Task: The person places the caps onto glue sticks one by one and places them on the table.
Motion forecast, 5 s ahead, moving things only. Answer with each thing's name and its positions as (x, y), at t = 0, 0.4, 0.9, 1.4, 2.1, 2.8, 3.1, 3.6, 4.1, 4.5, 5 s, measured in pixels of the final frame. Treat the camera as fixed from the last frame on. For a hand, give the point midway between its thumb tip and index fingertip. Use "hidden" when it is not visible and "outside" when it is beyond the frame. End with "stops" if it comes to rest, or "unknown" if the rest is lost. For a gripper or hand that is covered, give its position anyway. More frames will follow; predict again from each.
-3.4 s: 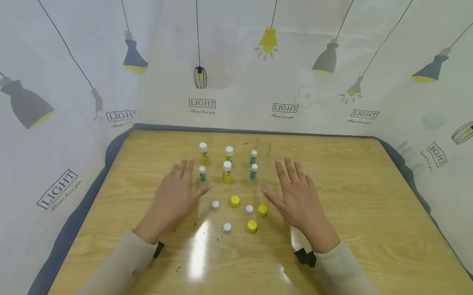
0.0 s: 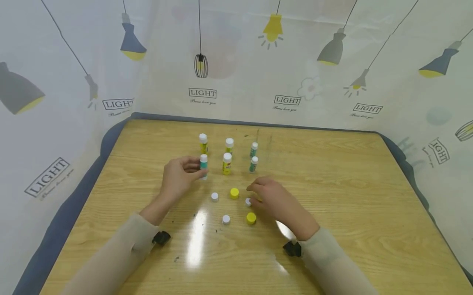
green glue stick: (204, 166) (204, 167) (205, 167) (210, 168) (212, 175) (217, 178) (219, 179) stops
white glue stick cap: (248, 202) (247, 200) (248, 197) (247, 191) (247, 181) (243, 178) (241, 177) (239, 177) stops
left hand: (208, 165) (208, 166) (209, 168) (213, 170) (218, 175) (223, 177) (224, 178) stops
right hand: (249, 193) (246, 199) (247, 195) (247, 192) (246, 181) (243, 177) (242, 176) stops

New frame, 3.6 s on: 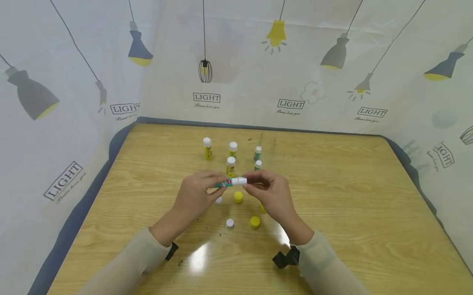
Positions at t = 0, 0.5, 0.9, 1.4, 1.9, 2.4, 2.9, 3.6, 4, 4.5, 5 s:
green glue stick: (224, 184) (225, 184) (226, 184) (226, 184) (228, 184) (229, 185) (229, 185) (231, 186) (235, 184) (242, 182) (255, 177)
white glue stick cap: (242, 180) (241, 181) (240, 181) (239, 182) (240, 182) (240, 182) (241, 183) (243, 182) (246, 181) (253, 179) (267, 174)
right hand: (244, 179) (243, 180) (243, 180) (242, 180) (242, 180) (242, 180) (243, 181) (244, 180) (247, 179) (254, 177) (268, 172)

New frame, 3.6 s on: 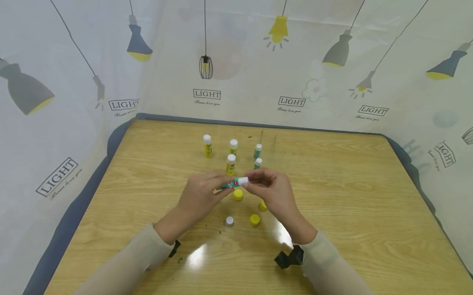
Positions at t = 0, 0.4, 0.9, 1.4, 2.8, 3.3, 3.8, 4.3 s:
green glue stick: (231, 184) (235, 183) (243, 180) (256, 175) (296, 164) (309, 160) (319, 158) (328, 159)
white glue stick cap: (244, 180) (247, 179) (254, 178) (269, 172) (304, 159) (316, 155) (326, 152) (334, 153)
left hand: (236, 184) (237, 184) (236, 184) (232, 179) (225, 172) (225, 171) (223, 169) (221, 167)
right hand: (245, 179) (248, 178) (255, 176) (269, 171) (301, 157) (312, 153) (321, 151) (329, 151)

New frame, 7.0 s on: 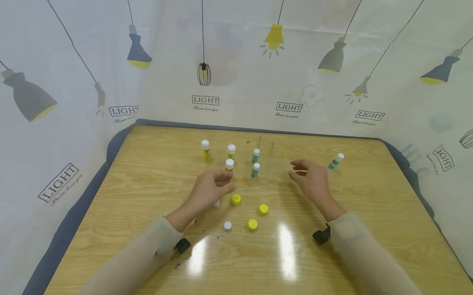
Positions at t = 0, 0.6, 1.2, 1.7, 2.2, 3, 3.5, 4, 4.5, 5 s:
green glue stick: (255, 171) (255, 171) (255, 171) (255, 170) (256, 169) (261, 172) (260, 174) (246, 175) (226, 172) (217, 174)
left hand: (235, 179) (249, 175) (254, 172) (257, 167) (259, 168) (264, 172) (263, 175) (251, 175) (231, 173) (221, 172)
right hand: (288, 167) (284, 169) (284, 170) (284, 171) (283, 170) (281, 171) (278, 173) (271, 175) (258, 179) (245, 188)

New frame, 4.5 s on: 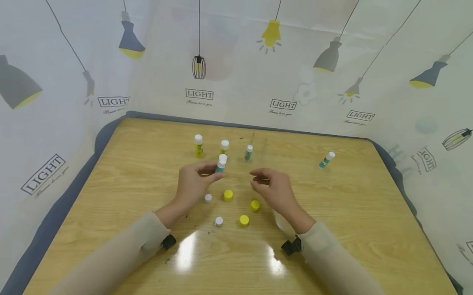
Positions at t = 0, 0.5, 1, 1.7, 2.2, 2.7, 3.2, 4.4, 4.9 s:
green glue stick: (220, 168) (210, 170) (208, 171) (206, 173) (206, 173) (206, 174) (207, 174) (210, 179) (216, 181)
white glue stick cap: (219, 221) (219, 221) (219, 221) (219, 224) (218, 225) (220, 219) (225, 206) (235, 183) (233, 182)
left hand: (225, 169) (215, 168) (212, 170) (210, 174) (209, 174) (209, 175) (210, 174) (216, 178) (218, 179)
right hand: (251, 176) (238, 185) (226, 200) (216, 221) (216, 222) (218, 216) (224, 203) (236, 181) (234, 181)

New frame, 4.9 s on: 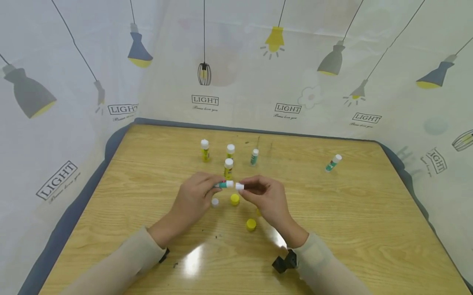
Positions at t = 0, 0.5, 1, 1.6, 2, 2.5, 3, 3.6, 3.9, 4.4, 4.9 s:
green glue stick: (222, 185) (224, 186) (225, 188) (226, 189) (227, 189) (231, 189) (234, 190) (235, 190) (237, 188) (240, 187) (242, 185)
white glue stick cap: (239, 186) (237, 187) (237, 188) (237, 188) (237, 188) (240, 188) (242, 189) (242, 188) (245, 187) (249, 186) (252, 185)
left hand: (224, 183) (225, 183) (226, 185) (228, 185) (229, 185) (232, 185) (236, 185) stops
right hand: (240, 185) (239, 185) (238, 186) (238, 186) (238, 186) (240, 186) (243, 186) (244, 186) (246, 185) (249, 184) (251, 181)

